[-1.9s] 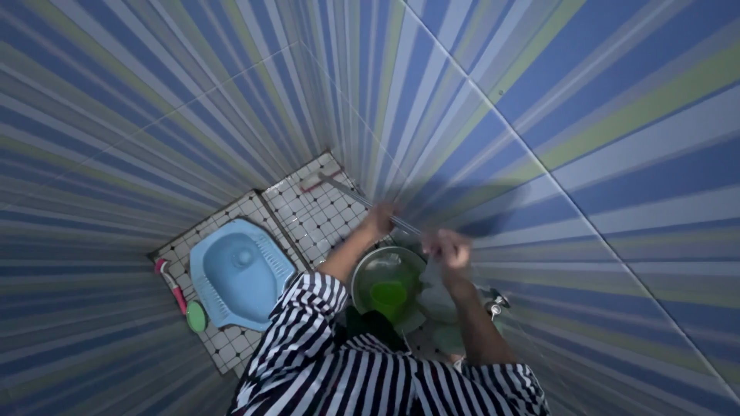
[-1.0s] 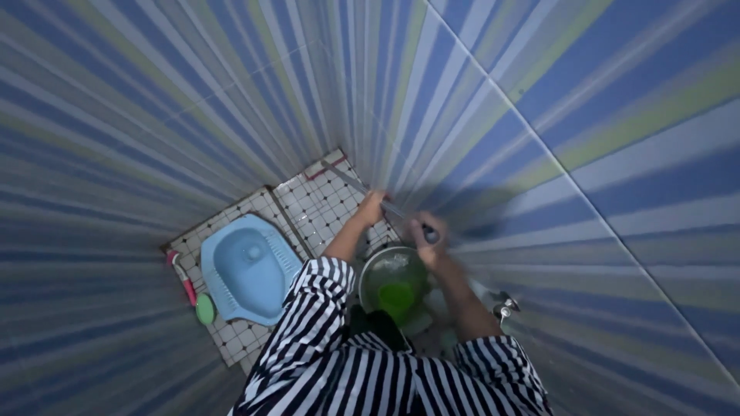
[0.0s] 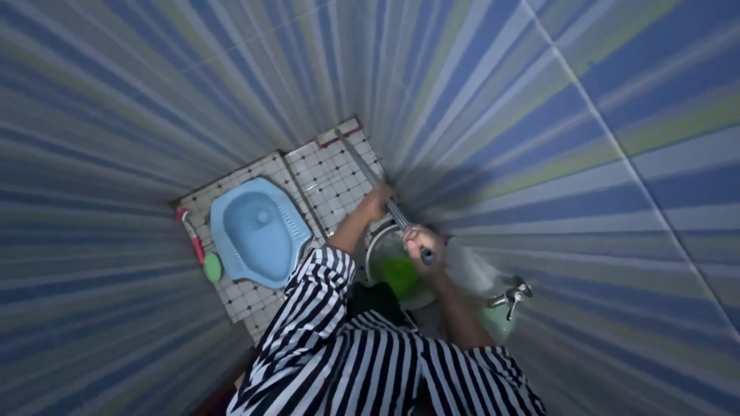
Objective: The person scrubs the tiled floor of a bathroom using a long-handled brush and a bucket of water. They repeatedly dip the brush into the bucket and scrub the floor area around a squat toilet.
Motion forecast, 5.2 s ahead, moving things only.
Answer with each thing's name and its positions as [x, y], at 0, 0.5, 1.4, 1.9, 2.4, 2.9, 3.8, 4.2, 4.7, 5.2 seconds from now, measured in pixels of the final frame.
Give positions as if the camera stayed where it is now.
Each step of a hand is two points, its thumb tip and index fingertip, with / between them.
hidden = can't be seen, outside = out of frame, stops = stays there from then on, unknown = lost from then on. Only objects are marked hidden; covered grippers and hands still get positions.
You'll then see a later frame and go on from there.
long-handled floor scrub brush: [370, 177] [336, 197] [359, 177] [322, 192] [324, 219] [307, 212] [307, 210] [308, 207] [298, 209] [321, 246]
left hand: [395, 205]/[398, 198] [359, 223]/[362, 209] [389, 206]/[392, 202] [355, 219]/[357, 204] [360, 238]/[361, 232] [344, 236]/[346, 227] [348, 228]/[347, 220] [344, 230]/[346, 225] [336, 227]/[336, 224] [363, 267]/[365, 260]
right hand: [410, 242]/[414, 251] [357, 265]/[362, 271] [399, 244]/[401, 251] [356, 263]/[360, 266] [356, 294]/[358, 296] [332, 292]/[336, 293] [340, 277]/[347, 283] [333, 277]/[337, 283] [311, 285]/[320, 291] [354, 324]/[365, 337]

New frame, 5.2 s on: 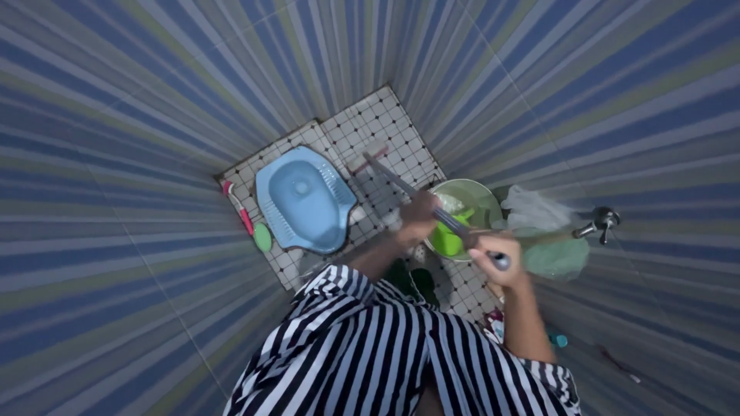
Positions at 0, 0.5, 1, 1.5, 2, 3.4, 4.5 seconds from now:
long-handled floor scrub brush: [408, 191] [385, 173] [409, 201] [394, 178] [440, 221] [432, 182] [438, 156]
left hand: [437, 215]/[439, 208] [406, 192]/[408, 188] [436, 223]/[438, 215] [418, 187]/[420, 185] [464, 244]/[463, 235] [457, 204]/[458, 196] [464, 171]/[460, 168]
right hand: [471, 249]/[482, 261] [423, 234]/[426, 237] [465, 258]/[474, 269] [437, 238]/[442, 240] [512, 285]/[506, 272] [477, 230]/[476, 222] [473, 187]/[475, 184]

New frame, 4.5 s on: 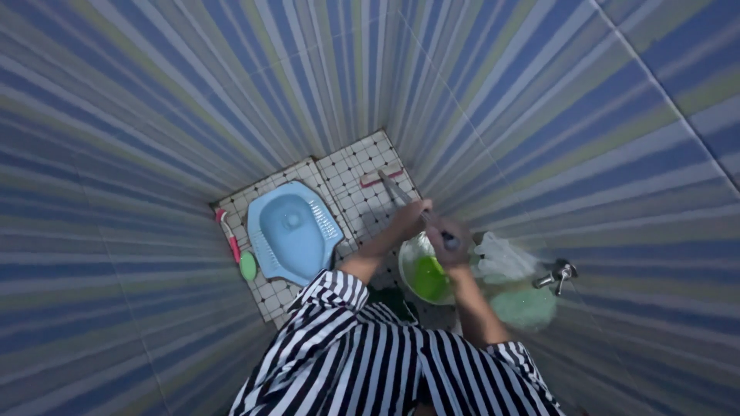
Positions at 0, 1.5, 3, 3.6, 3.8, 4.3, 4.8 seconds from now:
long-handled floor scrub brush: [405, 199] [381, 201] [376, 214] [382, 233] [405, 255] [385, 235] [421, 275]
left hand: [431, 215]/[429, 212] [406, 229]/[404, 218] [408, 234]/[407, 229] [410, 266]/[409, 256] [438, 280]/[437, 272] [411, 259]/[411, 257] [454, 291]/[453, 286]
right hand: [431, 230]/[433, 227] [404, 245]/[403, 243] [407, 257]/[407, 254] [420, 305]/[423, 302] [457, 318]/[459, 321] [420, 300]/[418, 296] [470, 334]/[477, 334]

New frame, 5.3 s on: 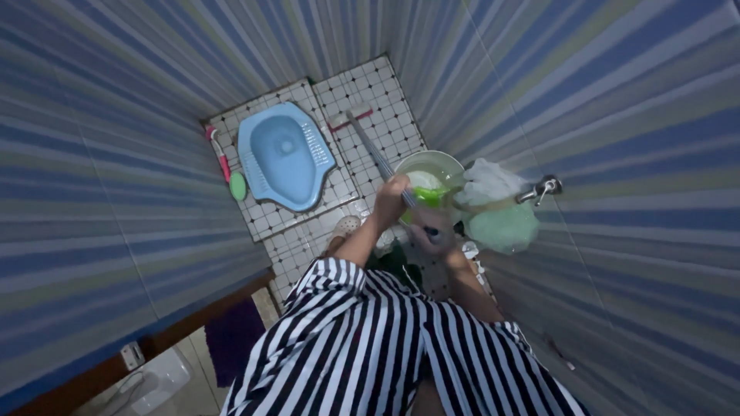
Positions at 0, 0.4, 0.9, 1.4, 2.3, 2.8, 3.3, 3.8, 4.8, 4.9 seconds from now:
long-handled floor scrub brush: [383, 165] [408, 203] [378, 173] [403, 211] [397, 217] [388, 197] [393, 221] [385, 208] [372, 179] [367, 173]
left hand: [408, 190]/[406, 188] [438, 237]/[436, 222] [405, 195]/[402, 195] [436, 244]/[436, 226] [424, 248]/[424, 238] [418, 227]/[416, 219] [423, 256]/[423, 244] [420, 237]/[416, 233] [393, 216]/[393, 210] [393, 204]/[388, 201]
right hand: [413, 228]/[418, 230] [447, 263]/[454, 262] [403, 241]/[405, 235] [439, 273]/[444, 273] [427, 288]/[443, 299] [412, 263]/[416, 263] [420, 291]/[435, 303] [414, 277]/[415, 276] [381, 249]/[383, 244] [371, 243]/[377, 244]

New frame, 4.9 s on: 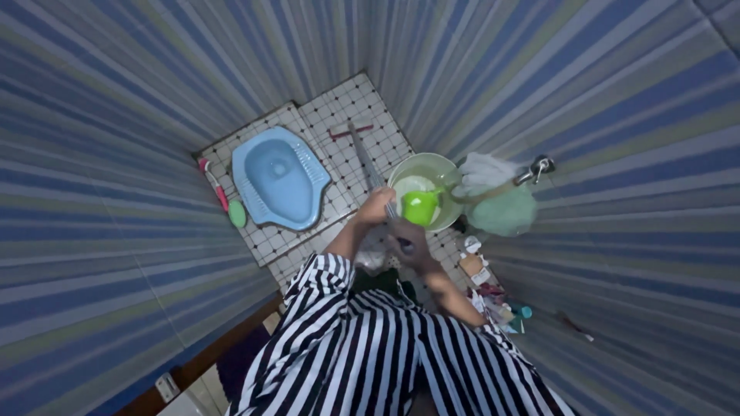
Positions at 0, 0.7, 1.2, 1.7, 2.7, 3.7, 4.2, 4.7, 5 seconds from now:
long-handled floor scrub brush: [372, 176] [401, 171] [415, 170] [431, 166] [392, 101] [410, 112] [397, 85] [396, 78] [401, 76]
left hand: [398, 203]/[393, 201] [417, 211]/[420, 204] [432, 198]/[437, 193] [444, 192]/[442, 190] [412, 146]/[410, 133] [433, 150]/[434, 145] [423, 125]/[422, 118] [429, 103]/[425, 102] [432, 116]/[431, 109]
right hand: [388, 238]/[394, 238] [411, 229]/[413, 230] [434, 214]/[434, 208] [456, 209]/[458, 205] [412, 153]/[414, 155] [437, 143]/[441, 147] [434, 116]/[433, 114] [437, 115]/[441, 124] [455, 106]/[455, 114]

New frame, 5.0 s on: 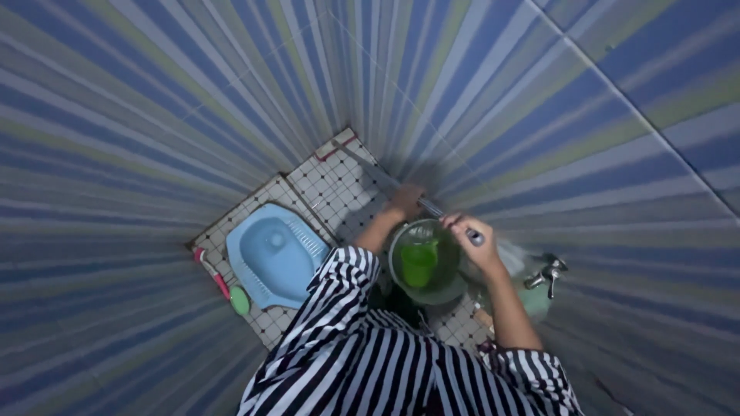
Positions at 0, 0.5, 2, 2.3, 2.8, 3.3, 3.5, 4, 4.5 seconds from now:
long-handled floor scrub brush: [390, 181] [387, 181] [396, 181] [404, 188] [398, 181] [411, 201] [409, 196] [393, 180] [374, 187]
left hand: [428, 207]/[426, 199] [422, 196]/[430, 181] [422, 199]/[431, 186] [428, 202]/[429, 198] [422, 201]/[421, 194] [444, 217]/[444, 213] [438, 217]/[440, 212] [417, 195]/[427, 185] [404, 207]/[407, 197]
right hand: [453, 227]/[455, 234] [463, 217]/[466, 229] [459, 225]/[457, 231] [472, 228]/[473, 238] [457, 223]/[459, 231] [487, 241]/[483, 253] [484, 237]/[483, 248] [464, 217]/[463, 226] [438, 231]/[438, 239]

